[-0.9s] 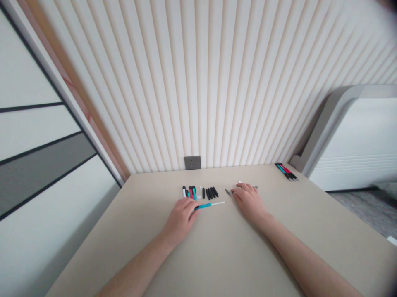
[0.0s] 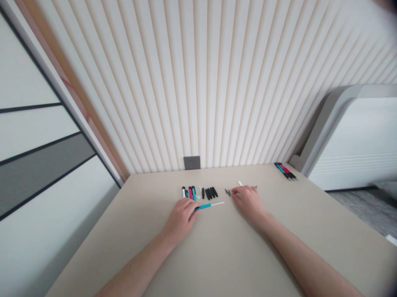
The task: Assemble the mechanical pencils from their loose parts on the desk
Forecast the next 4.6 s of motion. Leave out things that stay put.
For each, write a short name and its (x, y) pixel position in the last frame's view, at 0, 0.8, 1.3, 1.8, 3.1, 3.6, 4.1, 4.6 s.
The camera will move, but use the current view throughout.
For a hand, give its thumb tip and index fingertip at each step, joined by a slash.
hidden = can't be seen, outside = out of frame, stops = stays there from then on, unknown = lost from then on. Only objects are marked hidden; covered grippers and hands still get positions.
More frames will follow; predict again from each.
turquoise pencil barrel: (203, 207) (199, 203) (200, 203) (200, 202) (203, 205) (203, 206) (203, 208) (198, 200)
thin white lead tube: (218, 204) (214, 198) (214, 198) (214, 197) (215, 202) (215, 204) (215, 206) (213, 195)
small metal spring: (231, 191) (223, 194) (222, 196) (223, 194) (218, 201) (216, 204) (216, 205) (213, 195)
left hand: (199, 211)/(202, 209) (197, 207)/(198, 205) (197, 208)/(199, 205) (196, 207)/(198, 205) (198, 210)/(200, 207) (197, 209)/(200, 206) (198, 211)/(202, 208) (194, 205)/(196, 202)
right hand: (235, 195)/(233, 194) (225, 195)/(224, 194) (224, 196)/(223, 196) (225, 194)/(225, 194) (221, 201)/(220, 202) (220, 204)/(220, 206) (221, 204)/(221, 209) (226, 196)/(220, 193)

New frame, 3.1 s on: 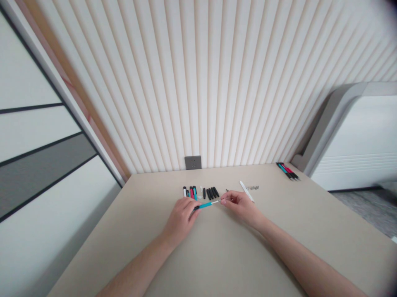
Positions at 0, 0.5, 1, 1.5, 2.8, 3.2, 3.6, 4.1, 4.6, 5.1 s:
black pencil grip: (216, 192) (216, 192) (216, 192) (216, 192) (233, 182) (231, 185) (228, 187) (229, 188) (227, 192) (221, 202)
right hand: (222, 201)/(221, 202) (221, 204)/(222, 206) (222, 205)/(222, 209) (227, 196)/(221, 193) (236, 185)/(231, 181) (232, 189)/(230, 185) (229, 190)/(228, 187) (227, 192)/(226, 192) (224, 196)/(224, 198) (217, 207)/(217, 203)

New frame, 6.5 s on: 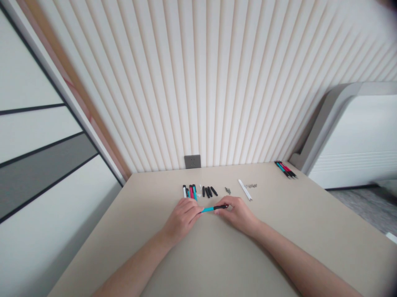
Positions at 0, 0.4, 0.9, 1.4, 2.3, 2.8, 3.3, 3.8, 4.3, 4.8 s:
turquoise pencil barrel: (206, 210) (205, 208) (205, 207) (204, 201) (203, 201) (204, 202) (205, 203) (204, 202) (202, 199) (202, 199)
black pencil grip: (220, 207) (219, 206) (216, 207) (219, 199) (218, 198) (217, 201) (217, 201) (219, 199) (216, 195) (217, 195)
silver cone tip: hidden hidden hidden hidden hidden hidden hidden hidden (234, 184) (225, 193)
left hand: (202, 214)/(204, 213) (201, 211)/(202, 209) (200, 210)/(202, 206) (196, 206)/(196, 204) (196, 205)/(196, 203) (196, 205)/(197, 203) (197, 207)/(197, 205) (197, 206)/(197, 206) (194, 203)/(195, 202) (195, 203)/(195, 202)
right hand: (215, 211)/(215, 212) (216, 208)/(214, 204) (218, 205)/(219, 215) (219, 203)/(216, 200) (220, 201)/(218, 199) (220, 201)/(219, 204) (222, 200)/(220, 204) (247, 185)/(245, 184) (236, 186)/(234, 186) (227, 195)/(225, 193)

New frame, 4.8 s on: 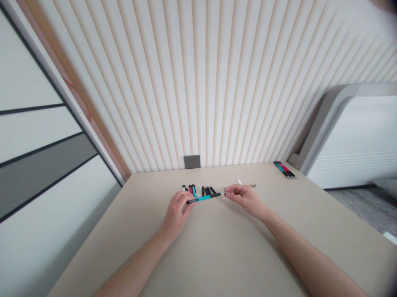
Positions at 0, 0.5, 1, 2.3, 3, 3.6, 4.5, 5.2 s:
turquoise pencil barrel: (202, 199) (202, 200) (202, 199) (203, 200) (204, 202) (204, 204) (193, 200) (209, 218)
black pencil grip: (216, 195) (216, 197) (216, 196) (217, 197) (218, 199) (218, 201) (205, 210) (217, 238)
silver cone tip: (225, 193) (223, 196) (224, 196) (224, 196) (224, 198) (226, 200) hidden (221, 247)
left hand: (194, 203)/(195, 202) (194, 203)/(196, 202) (193, 203)/(195, 203) (194, 205)/(196, 204) (196, 206)/(195, 206) (197, 208)/(195, 207) (198, 200)/(197, 193) (218, 218)/(204, 191)
right hand: (226, 195)/(224, 193) (224, 199)/(223, 198) (223, 199)/(221, 196) (224, 198)/(222, 197) (225, 198)/(224, 200) (226, 202)/(224, 203) (210, 216)/(212, 219) (207, 213)/(206, 202)

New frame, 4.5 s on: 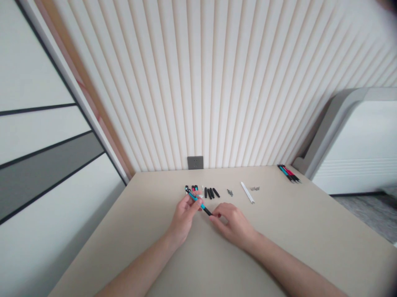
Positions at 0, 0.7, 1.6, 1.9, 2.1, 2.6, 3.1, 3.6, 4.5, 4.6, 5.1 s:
turquoise pencil barrel: (197, 200) (212, 219) (217, 210) (216, 209) (217, 210) (216, 210) (216, 211) (199, 193) (262, 162) (271, 164) (281, 170)
black pencil grip: (208, 211) (220, 239) (216, 229) (217, 229) (216, 228) (217, 229) (217, 231) (209, 208) (269, 171) (277, 172) (285, 178)
silver cone tip: hidden (224, 248) (216, 237) (217, 236) (216, 236) (217, 237) (218, 238) hidden hidden hidden hidden
left hand: (201, 201)/(201, 193) (221, 219)/(207, 192) (219, 218)/(209, 195) (218, 219)/(209, 195) (219, 220)/(210, 196) (219, 219)/(212, 197) (219, 220)/(213, 198) (205, 204)/(204, 196) (213, 213)/(215, 216) stops
right hand: (213, 217)/(214, 220) (210, 214)/(209, 202) (221, 204)/(218, 188) (216, 211)/(215, 189) (216, 211)/(215, 191) (216, 211)/(216, 190) (216, 211)/(214, 192) (215, 213)/(209, 201) (273, 177)/(273, 179) (281, 179)/(280, 181) (290, 182)/(290, 186)

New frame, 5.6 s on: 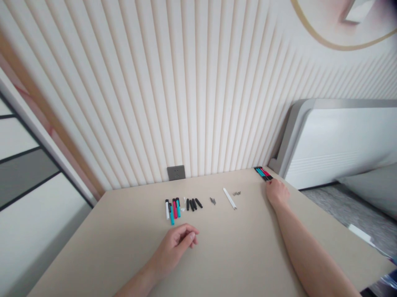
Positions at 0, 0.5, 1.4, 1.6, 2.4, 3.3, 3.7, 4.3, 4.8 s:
turquoise pencil barrel: (171, 214) (171, 214) (171, 214) (171, 214) (172, 214) (169, 220) (167, 222) (168, 220) (167, 213)
left hand: (196, 234)/(198, 237) (197, 234)/(199, 238) (197, 237)/(199, 238) (194, 235)/(198, 234) (173, 221)/(173, 215) (170, 222)/(170, 220) (168, 222)/(170, 215) (166, 221)/(168, 220) (166, 217)/(169, 212)
right hand: (269, 182)/(270, 185) (269, 183)/(271, 185) (270, 183)/(271, 185) (269, 182)/(269, 184) (230, 191)/(229, 192) (218, 205)/(214, 204) (227, 196)/(224, 195) (228, 198)/(229, 199) (221, 203)/(217, 201)

